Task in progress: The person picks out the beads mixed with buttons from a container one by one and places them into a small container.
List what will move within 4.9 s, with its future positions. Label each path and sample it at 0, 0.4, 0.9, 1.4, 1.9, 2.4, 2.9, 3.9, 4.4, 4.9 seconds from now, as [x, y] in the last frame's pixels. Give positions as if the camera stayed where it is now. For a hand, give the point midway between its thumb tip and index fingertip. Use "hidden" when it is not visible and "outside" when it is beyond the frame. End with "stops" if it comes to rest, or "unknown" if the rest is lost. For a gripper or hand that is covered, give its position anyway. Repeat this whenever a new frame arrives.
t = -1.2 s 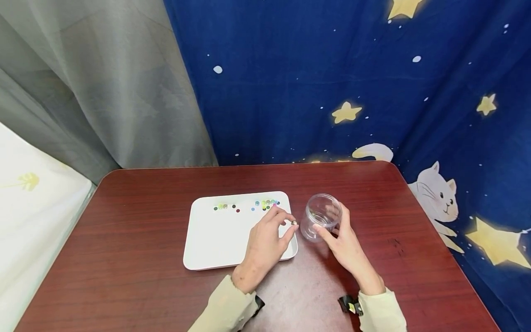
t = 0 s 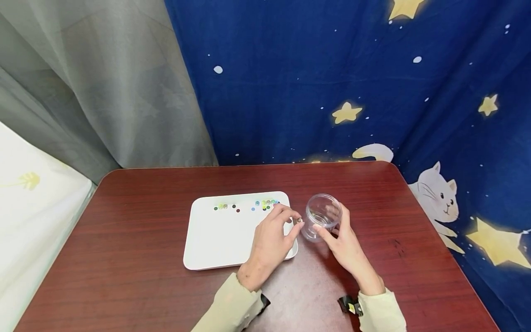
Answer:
small yellow-green translucent bead: [300, 220] [303, 221] [306, 221] [307, 219] [308, 216] [311, 214] [314, 212] hidden hidden hidden
left hand: [297, 222] [300, 223] [303, 222] [305, 220] [306, 218] [308, 215] [311, 212] [314, 209] [307, 210] [291, 211]

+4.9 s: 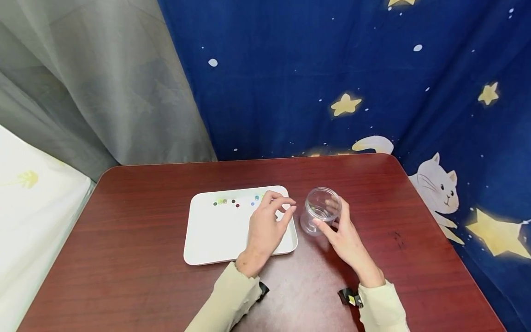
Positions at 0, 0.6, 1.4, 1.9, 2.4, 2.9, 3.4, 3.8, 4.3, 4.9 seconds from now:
small yellow-green translucent bead: [220, 202] [220, 202] hidden hidden hidden hidden hidden hidden hidden [222, 213]
left hand: [290, 206] [250, 206] [239, 207] [232, 208] [224, 206] [223, 208] [220, 208] [220, 208] [220, 208] [219, 214]

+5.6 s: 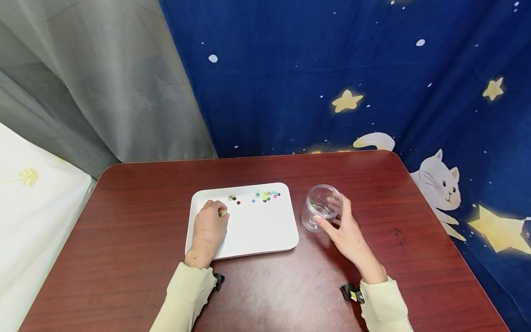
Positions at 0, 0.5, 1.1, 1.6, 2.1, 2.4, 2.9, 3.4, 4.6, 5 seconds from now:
small yellow-green translucent bead: [224, 212] [225, 212] [224, 212] [228, 210] [239, 206] [248, 204] [261, 205] [271, 206] [288, 211] [291, 211]
left hand: [221, 214] [221, 214] [220, 214] [225, 212] [235, 208] [243, 207] [256, 209] [267, 209] [284, 214] [288, 214]

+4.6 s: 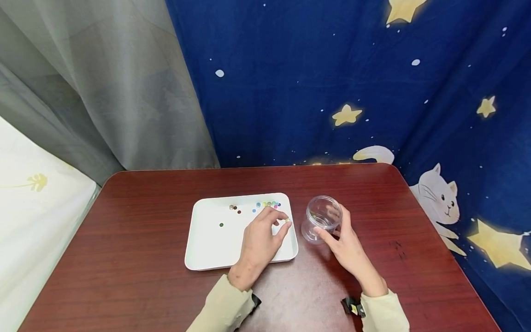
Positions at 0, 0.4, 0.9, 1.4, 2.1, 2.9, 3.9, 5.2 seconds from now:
small yellow-green translucent bead: [288, 219] [291, 220] [295, 220] [298, 220] [302, 219] [306, 220] [310, 216] [316, 214]
left hand: [284, 223] [288, 222] [291, 223] [295, 222] [300, 221] [304, 221] [308, 217] [313, 215]

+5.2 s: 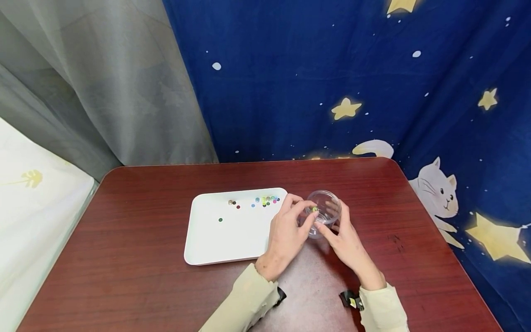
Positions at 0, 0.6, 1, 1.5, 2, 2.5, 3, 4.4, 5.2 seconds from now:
left hand: [312, 210] [313, 210] [310, 210] [293, 207] [285, 210] [282, 212] [280, 213] [273, 214] [267, 213]

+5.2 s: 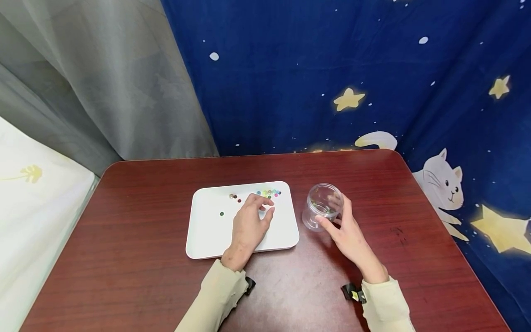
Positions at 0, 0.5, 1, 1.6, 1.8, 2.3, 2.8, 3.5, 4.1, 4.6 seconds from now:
left hand: [268, 208] [265, 209] [262, 208] [259, 208] [257, 207] [253, 204] [253, 206] [249, 203] [238, 201] [236, 201]

